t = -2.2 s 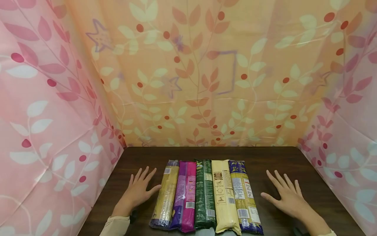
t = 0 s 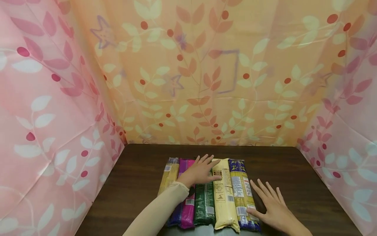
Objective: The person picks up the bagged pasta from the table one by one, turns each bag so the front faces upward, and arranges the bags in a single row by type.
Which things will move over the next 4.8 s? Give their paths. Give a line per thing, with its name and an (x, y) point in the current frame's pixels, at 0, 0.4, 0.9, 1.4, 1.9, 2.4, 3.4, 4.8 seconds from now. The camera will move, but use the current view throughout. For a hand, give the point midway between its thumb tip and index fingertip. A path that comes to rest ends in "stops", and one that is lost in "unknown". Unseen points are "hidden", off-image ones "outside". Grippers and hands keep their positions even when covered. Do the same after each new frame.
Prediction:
right hand: (248, 195) (246, 196) (246, 200) (246, 206) (249, 211) (249, 213) (248, 212) (247, 209)

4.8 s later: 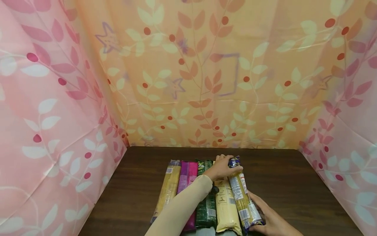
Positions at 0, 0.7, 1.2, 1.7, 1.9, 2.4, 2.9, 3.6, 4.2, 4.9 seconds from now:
blue and yellow spaghetti bag: (243, 193) (239, 189) (238, 186) (237, 185) (237, 185) (237, 184) (236, 186) (236, 187) (242, 186) (248, 183)
left hand: (237, 162) (231, 158) (227, 157) (225, 155) (225, 155) (224, 153) (224, 154) (222, 156) (228, 156) (234, 157)
right hand: (248, 211) (246, 208) (248, 205) (246, 206) (246, 206) (247, 203) (245, 204) (247, 203) (251, 204) (257, 201)

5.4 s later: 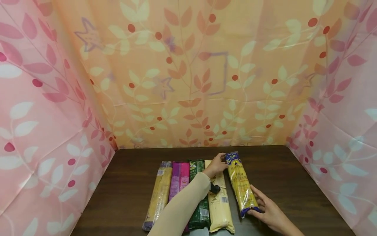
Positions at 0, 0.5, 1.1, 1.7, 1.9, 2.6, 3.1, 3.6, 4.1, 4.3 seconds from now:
left hand: (227, 159) (229, 160) (231, 161) (222, 163) (217, 163) (216, 167) stops
right hand: (249, 200) (250, 197) (254, 197) (254, 200) (249, 197) (229, 214) (225, 216) (224, 215) stops

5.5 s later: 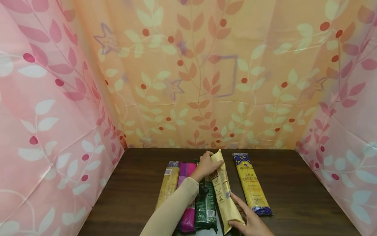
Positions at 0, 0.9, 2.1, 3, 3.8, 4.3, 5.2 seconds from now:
cream pasta bag: (224, 191) (225, 187) (223, 186) (225, 187) (230, 184) stops
left hand: (218, 160) (216, 151) (214, 155) (216, 157) (218, 158) stops
right hand: (229, 206) (230, 206) (234, 204) (234, 204) (236, 201) (237, 200) (233, 202)

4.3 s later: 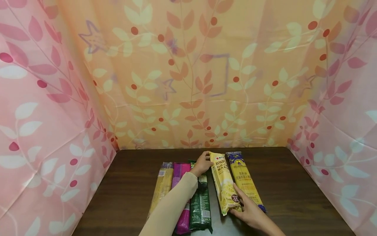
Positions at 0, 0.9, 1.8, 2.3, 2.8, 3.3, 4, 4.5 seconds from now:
left hand: (212, 157) (214, 158) (210, 160) (203, 166) (200, 166) stops
right hand: (232, 199) (227, 201) (228, 203) (220, 205) (206, 215) (203, 217) stops

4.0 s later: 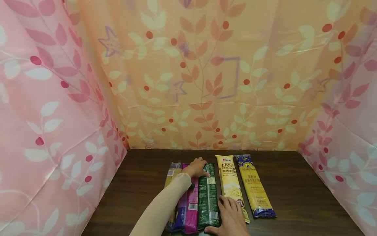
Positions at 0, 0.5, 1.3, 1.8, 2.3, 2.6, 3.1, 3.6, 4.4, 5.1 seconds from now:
green pasta bag with red front label: (208, 197) (208, 197) (211, 196) (212, 193) (213, 192) (213, 190) (215, 187) (216, 186) (214, 187) (213, 187)
left hand: (209, 171) (209, 170) (210, 164) (210, 161) (207, 161) (205, 159) (206, 158) (206, 157) (203, 155) (203, 154)
right hand: (209, 218) (210, 218) (213, 213) (213, 211) (213, 210) (217, 206) stops

